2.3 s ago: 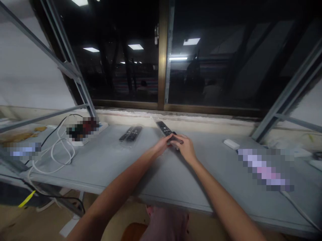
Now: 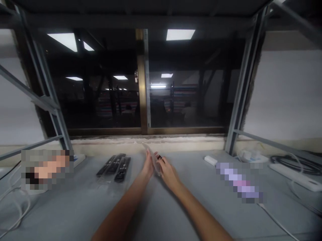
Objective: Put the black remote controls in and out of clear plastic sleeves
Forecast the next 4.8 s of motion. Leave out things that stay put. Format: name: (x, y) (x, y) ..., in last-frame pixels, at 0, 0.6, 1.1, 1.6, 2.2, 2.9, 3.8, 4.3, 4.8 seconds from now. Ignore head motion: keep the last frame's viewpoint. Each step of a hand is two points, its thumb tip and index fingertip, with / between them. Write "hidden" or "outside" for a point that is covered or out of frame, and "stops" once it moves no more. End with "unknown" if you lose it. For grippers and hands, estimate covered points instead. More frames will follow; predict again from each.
black remote control: (158, 157) (158, 157) (159, 163) (163, 162) (170, 152) (160, 167) (155, 172) (160, 171) (156, 167)
clear plastic sleeve: (152, 157) (154, 155) (147, 156) (141, 158) stops
right hand: (163, 168)/(155, 164) (163, 170)/(155, 158) (158, 173)/(158, 157) (165, 163)/(163, 162) (175, 153)/(171, 157) (164, 168)/(161, 166) (162, 168)/(160, 164) (167, 170)/(162, 167) (162, 168)/(159, 164)

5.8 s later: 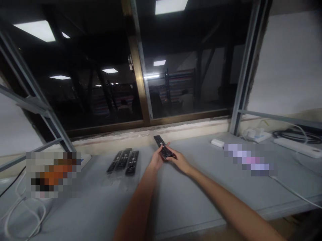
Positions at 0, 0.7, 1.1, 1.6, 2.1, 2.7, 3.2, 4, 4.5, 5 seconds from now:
black remote control: (165, 148) (165, 148) (164, 150) (157, 159) (140, 162) (142, 161) (142, 161) (145, 156) (155, 159) (152, 151)
clear plastic sleeve: (163, 146) (166, 149) (165, 151) (157, 159) (140, 165) (142, 164) (142, 164) (145, 160) (156, 163) (154, 155)
left hand: (163, 144)/(169, 143) (171, 153)/(175, 152) (173, 157)/(175, 157) (167, 159)/(168, 160) (187, 195)/(187, 183) outside outside (147, 163)/(144, 157) (158, 158)/(153, 160) (153, 148)/(152, 149)
right hand: (166, 158)/(165, 146) (170, 159)/(168, 147) (173, 159)/(170, 155) (165, 159)/(168, 161) (147, 170)/(141, 165) (159, 169)/(158, 155) (164, 167)/(162, 162) (165, 166)/(161, 164) (165, 167)/(161, 165) (166, 159)/(164, 156)

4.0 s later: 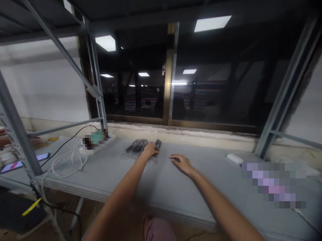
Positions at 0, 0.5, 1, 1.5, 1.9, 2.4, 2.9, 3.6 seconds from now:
black remote control: (157, 146) (165, 151) (165, 143) (162, 144) stops
clear plastic sleeve: (156, 149) (165, 155) (166, 147) stops
left hand: (158, 153)/(156, 148) (168, 152)/(163, 152) (166, 142)/(165, 142) (164, 142)/(164, 143) stops
right hand: (173, 161)/(170, 159) (173, 162)/(170, 159) (176, 153)/(174, 150) (177, 150)/(175, 148) (179, 150)/(175, 148) (177, 151)/(174, 147) (176, 151)/(174, 150) (176, 152)/(174, 149)

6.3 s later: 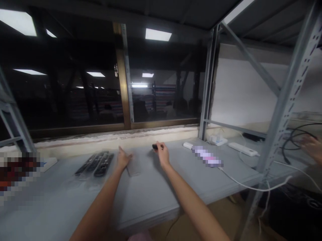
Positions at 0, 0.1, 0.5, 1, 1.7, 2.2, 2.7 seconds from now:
black remote control: hidden hidden (151, 153) (147, 154) (144, 156) stops
black remote control: (103, 165) (103, 165) (103, 165) (103, 165) (99, 168) (109, 163) (118, 153)
clear plastic sleeve: (101, 169) (101, 169) (101, 169) (101, 169) (97, 173) (109, 168) (119, 159)

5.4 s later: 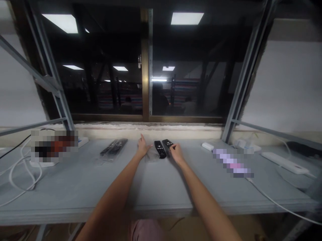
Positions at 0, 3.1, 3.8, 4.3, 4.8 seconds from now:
black remote control: (116, 148) (139, 136) (146, 140) (147, 140) (155, 140)
clear plastic sleeve: (114, 151) (143, 140) (151, 145) (152, 143) (155, 141)
left hand: (152, 143)/(145, 136) (144, 134)/(145, 136) (147, 138)/(149, 138) (145, 138)/(150, 138) (150, 141)/(153, 142)
right hand: (171, 147)/(170, 145) (152, 156)/(147, 157) (161, 147)/(158, 145) stops

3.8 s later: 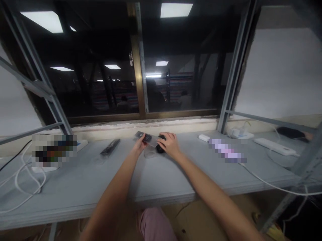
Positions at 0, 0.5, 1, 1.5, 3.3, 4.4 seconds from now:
black remote control: (143, 137) (145, 136) (152, 135) (154, 138) (172, 137) (168, 141)
right hand: (159, 142)/(157, 140) (160, 143)/(155, 139) (160, 143)/(155, 140) (158, 143)/(156, 140) (173, 135)/(175, 137) (169, 141)/(171, 138)

